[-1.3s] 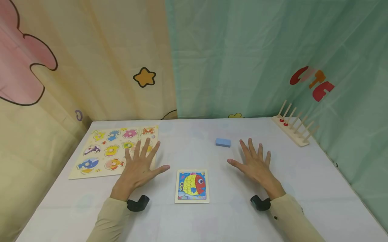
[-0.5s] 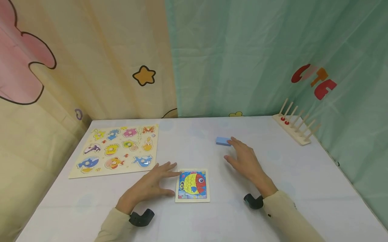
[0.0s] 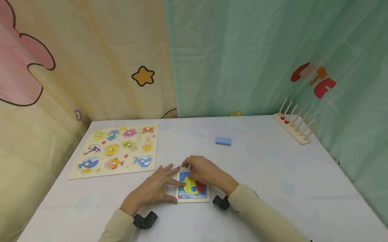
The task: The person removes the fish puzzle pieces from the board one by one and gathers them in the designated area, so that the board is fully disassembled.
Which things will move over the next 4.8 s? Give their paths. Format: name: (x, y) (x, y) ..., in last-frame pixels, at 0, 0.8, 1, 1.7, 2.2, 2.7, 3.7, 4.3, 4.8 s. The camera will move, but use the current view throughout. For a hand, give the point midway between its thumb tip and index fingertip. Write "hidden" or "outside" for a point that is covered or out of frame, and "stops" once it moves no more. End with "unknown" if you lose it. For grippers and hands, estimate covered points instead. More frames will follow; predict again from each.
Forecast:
blue corner puzzle piece: (184, 175) (184, 175) (183, 175) (185, 174) (216, 170) (222, 170) hidden hidden hidden
blue and yellow fish-back puzzle piece: (192, 175) (192, 175) (192, 175) (192, 175) (192, 175) (192, 175) (191, 174) (192, 175) (207, 170)
right hand: (184, 173) (182, 178) (182, 177) (181, 175) (212, 167) (220, 168) (189, 176) (189, 177) (206, 171)

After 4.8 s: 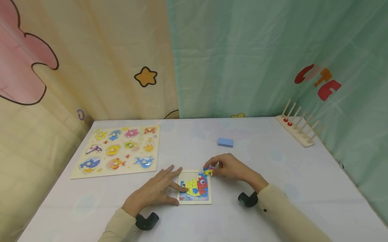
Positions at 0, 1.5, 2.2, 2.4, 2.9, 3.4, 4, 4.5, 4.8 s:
blue and yellow fish-back puzzle piece: (209, 171) (236, 171) stops
red and blue fish-eye puzzle piece: (202, 179) (202, 179) (202, 179) (203, 180) (203, 180) (203, 180) (203, 179) (203, 177) (216, 175)
right hand: (207, 172) (238, 168) (199, 172) (198, 173) (198, 173) (198, 173) (198, 173) (201, 177) (215, 175)

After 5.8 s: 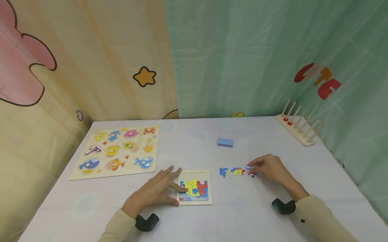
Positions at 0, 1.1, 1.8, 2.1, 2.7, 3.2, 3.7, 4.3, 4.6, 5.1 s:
blue and yellow fish-tail puzzle piece: (184, 186) (184, 186) (184, 186) (184, 186) (184, 186) (185, 188) (187, 186) (201, 185) (210, 183) (225, 184)
left hand: (181, 200) (181, 200) (181, 196) (182, 184) (182, 186) unknown
right hand: (249, 170) (196, 180) (185, 188) (185, 188) (185, 187) (184, 188) (187, 188) (202, 186) (212, 184) (226, 184)

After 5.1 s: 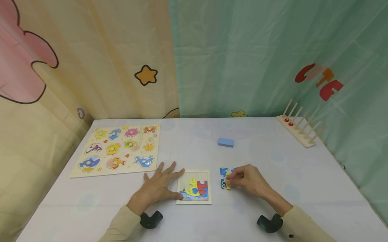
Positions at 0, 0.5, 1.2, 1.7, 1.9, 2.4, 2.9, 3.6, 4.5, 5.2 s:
yellow fish-body puzzle piece: (194, 187) (194, 187) (194, 187) (194, 187) (194, 187) (194, 185) (194, 185) (225, 185) (240, 185) (241, 185)
right hand: (226, 184) (226, 184) (220, 180) (196, 183) (196, 184) (193, 184) (193, 184) (225, 183) (241, 183) (229, 178)

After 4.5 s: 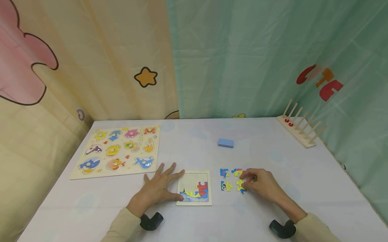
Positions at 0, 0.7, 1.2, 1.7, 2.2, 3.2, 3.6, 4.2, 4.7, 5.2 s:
red fish-mouth puzzle piece: (203, 188) (203, 188) (203, 188) (203, 188) (203, 190) (218, 186) (242, 185) (254, 185) (255, 186) hidden
right hand: (241, 183) (229, 179) (205, 187) (205, 188) (203, 192) (219, 186) (242, 184) (254, 185) (255, 184) (222, 186)

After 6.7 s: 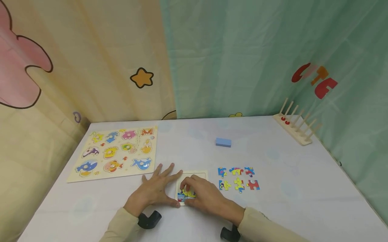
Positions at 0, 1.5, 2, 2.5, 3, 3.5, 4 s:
blue corner puzzle piece with red spot: (182, 196) (224, 203) (226, 201) (224, 202) hidden hidden hidden
right hand: (182, 198) (224, 200) (225, 199) (221, 196) (196, 198) stops

